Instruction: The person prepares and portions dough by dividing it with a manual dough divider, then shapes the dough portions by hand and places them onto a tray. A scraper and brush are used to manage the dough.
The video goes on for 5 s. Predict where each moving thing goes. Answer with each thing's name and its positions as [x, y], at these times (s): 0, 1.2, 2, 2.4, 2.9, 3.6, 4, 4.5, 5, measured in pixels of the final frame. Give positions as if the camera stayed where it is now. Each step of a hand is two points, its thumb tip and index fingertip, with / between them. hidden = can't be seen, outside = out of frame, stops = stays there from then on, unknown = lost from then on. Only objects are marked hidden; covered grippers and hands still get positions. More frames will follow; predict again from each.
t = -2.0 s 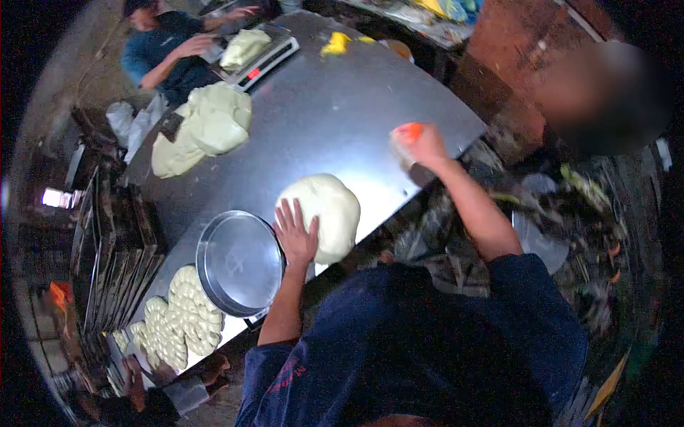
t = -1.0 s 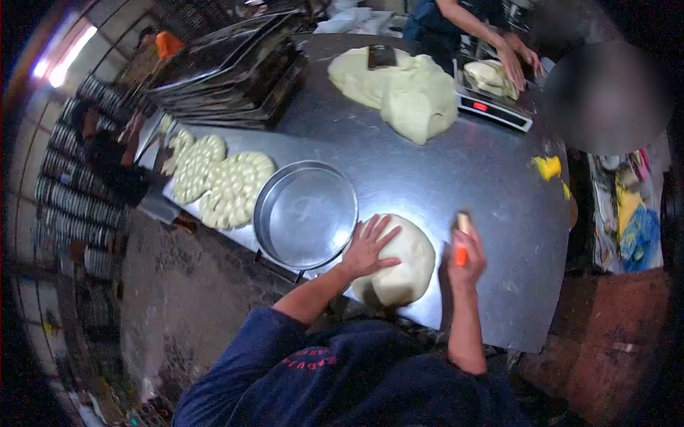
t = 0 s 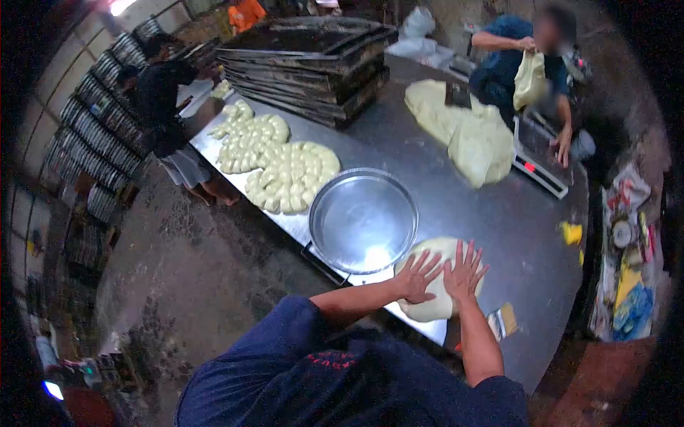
batch of pale dough: [438, 279] [409, 359] [395, 283] [354, 219] [360, 223] [361, 230] stops
left hand: [433, 299]/[442, 263] [346, 315]/[351, 301] [272, 245]/[292, 235] [306, 202]/[310, 202] [349, 268]/[353, 243] [356, 206]/[352, 189] [364, 265]/[369, 237] [356, 225]/[355, 200] [359, 220]/[359, 203]
right hand: [448, 265]/[462, 243] [405, 390]/[406, 372] [371, 272]/[376, 254] [343, 224]/[346, 205] [373, 223]/[371, 200] [380, 219]/[384, 203] [356, 210]/[360, 195] [374, 219]/[377, 201] [389, 213]/[389, 205]

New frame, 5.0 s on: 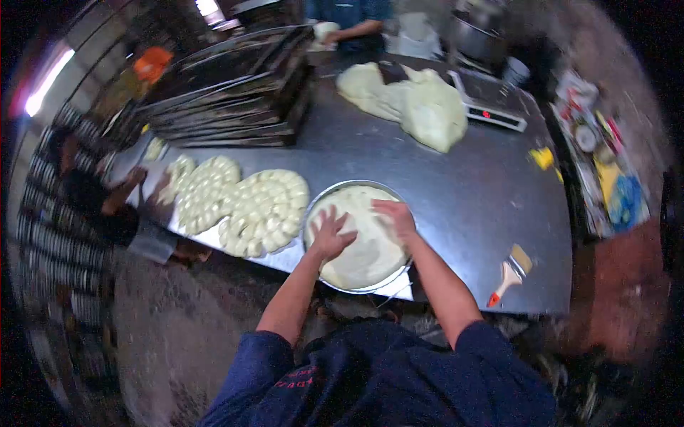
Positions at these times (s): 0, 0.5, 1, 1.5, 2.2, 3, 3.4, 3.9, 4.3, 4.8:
round metal pan with handle: [359, 236] [357, 240] [362, 317] [429, 397] [491, 403] stops
batch of pale dough: [359, 236] [357, 239] [360, 316] [428, 397] hidden hidden hidden hidden hidden hidden
left hand: [351, 229]/[343, 212] [269, 292]/[275, 293] [306, 306]/[324, 301] [415, 361]/[405, 348] [576, 408]/[588, 388] unknown
right hand: [379, 211]/[374, 203] [406, 281]/[414, 272] [382, 347]/[387, 347] outside [471, 422]/[469, 417] unknown

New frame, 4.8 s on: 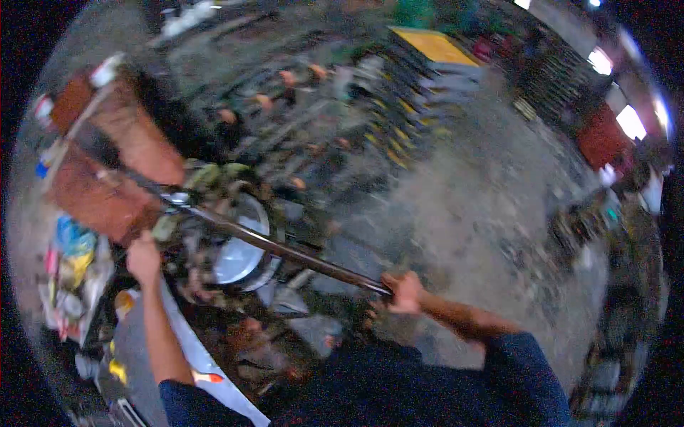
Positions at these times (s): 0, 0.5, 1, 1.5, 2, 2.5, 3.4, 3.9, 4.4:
round metal pan with handle: [267, 256] [267, 256] [267, 256] [267, 256] [259, 255] [264, 260] [311, 332] [355, 368] [308, 386]
batch of pale dough: hidden hidden hidden hidden hidden [276, 257] [289, 330] [285, 351] hidden
long dark metal dough divider lever: [278, 249] [266, 221] [105, 112] [110, 135] [76, 157] [76, 157] hidden hidden hidden
left hand: [146, 231]/[143, 242] [149, 226]/[146, 225] [106, 13]/[90, 26] unknown
right hand: [386, 302]/[387, 286] [398, 298]/[405, 284] unknown

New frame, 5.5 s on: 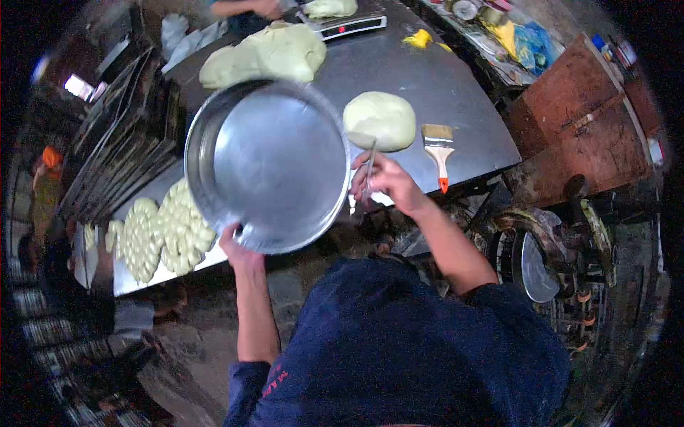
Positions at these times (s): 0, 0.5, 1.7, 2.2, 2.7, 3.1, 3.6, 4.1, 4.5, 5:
pastry brush with orange-tipped handle: [439, 152] [438, 147] [422, 36] [467, 95] [459, 177] [335, 195] [363, 228] [394, 185] [468, 119] [459, 121]
round metal pan with handle: [267, 165] [305, 155] [359, 150] [367, 137] [370, 206] [363, 199] [360, 194] stops
left hand: [234, 222]/[237, 211] [274, 189]/[277, 184] [315, 157]/[319, 158] [325, 159]/[318, 148] [317, 222]/[318, 223] [309, 215]/[303, 227] [302, 205]/[300, 215] [302, 203]/[296, 209] stops
right hand: [375, 187]/[364, 173] [451, 151]/[458, 130] [420, 34]/[420, 30] [482, 93]/[478, 91] [483, 181]/[471, 172] [333, 185]/[330, 176] [350, 227]/[351, 221] [380, 187]/[382, 185] [462, 129]/[462, 118] [391, 96]/[379, 105]

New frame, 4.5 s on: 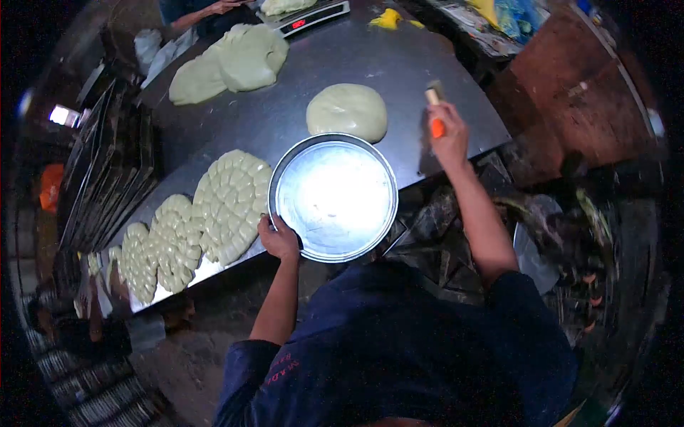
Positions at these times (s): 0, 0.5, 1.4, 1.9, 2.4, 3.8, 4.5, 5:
round metal pan with handle: [332, 197] [330, 195] [329, 178] [329, 178] [329, 178] [334, 172] [379, 280] [484, 290]
batch of pale dough: [346, 112] [340, 108] [320, 125] [333, 179] [331, 169] [334, 174] [376, 278] [480, 292]
left hand: [275, 215]/[270, 216] [274, 217]/[269, 215] [296, 134]/[254, 128] [328, 168]/[310, 148] [329, 172]/[318, 149] [292, 202]/[293, 194] [340, 271]/[337, 267] [463, 278]/[455, 263]
right hand: [429, 121]/[427, 109] [353, 92]/[343, 102] [308, 70]/[302, 62] [330, 160]/[324, 139] [319, 150]/[308, 132] [392, 181]/[410, 171] [419, 303]/[429, 310] [489, 326]/[486, 327]

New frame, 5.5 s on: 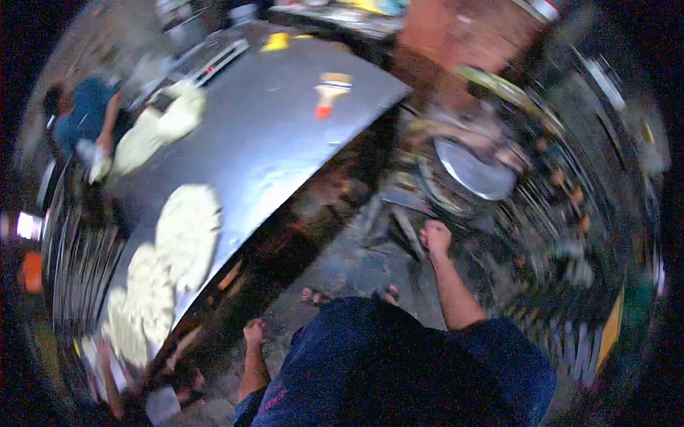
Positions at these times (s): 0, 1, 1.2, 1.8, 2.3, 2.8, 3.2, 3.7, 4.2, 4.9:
pastry brush with orange-tipped handle: [330, 92] [240, 86] [178, 166] [230, 154] [330, 95] [148, 182] [130, 182] [140, 226] [266, 159] [135, 278]
left hand: [250, 314]/[259, 318] [272, 316]/[278, 314] [250, 307]/[255, 307] [233, 303]/[241, 303] [256, 325]/[255, 321] [236, 364]/[242, 364] [254, 374]/[262, 375] [238, 352]/[245, 350] [241, 319]/[247, 319] [195, 294]/[198, 292]
right hand: [425, 222]/[423, 221] [229, 94]/[224, 96] [183, 156]/[177, 158] [243, 134]/[236, 135] [316, 90]/[321, 86] [142, 182]/[144, 177] [125, 177]/[124, 176] [139, 229]/[141, 222] [262, 153]/[263, 148] [150, 283]/[137, 287]

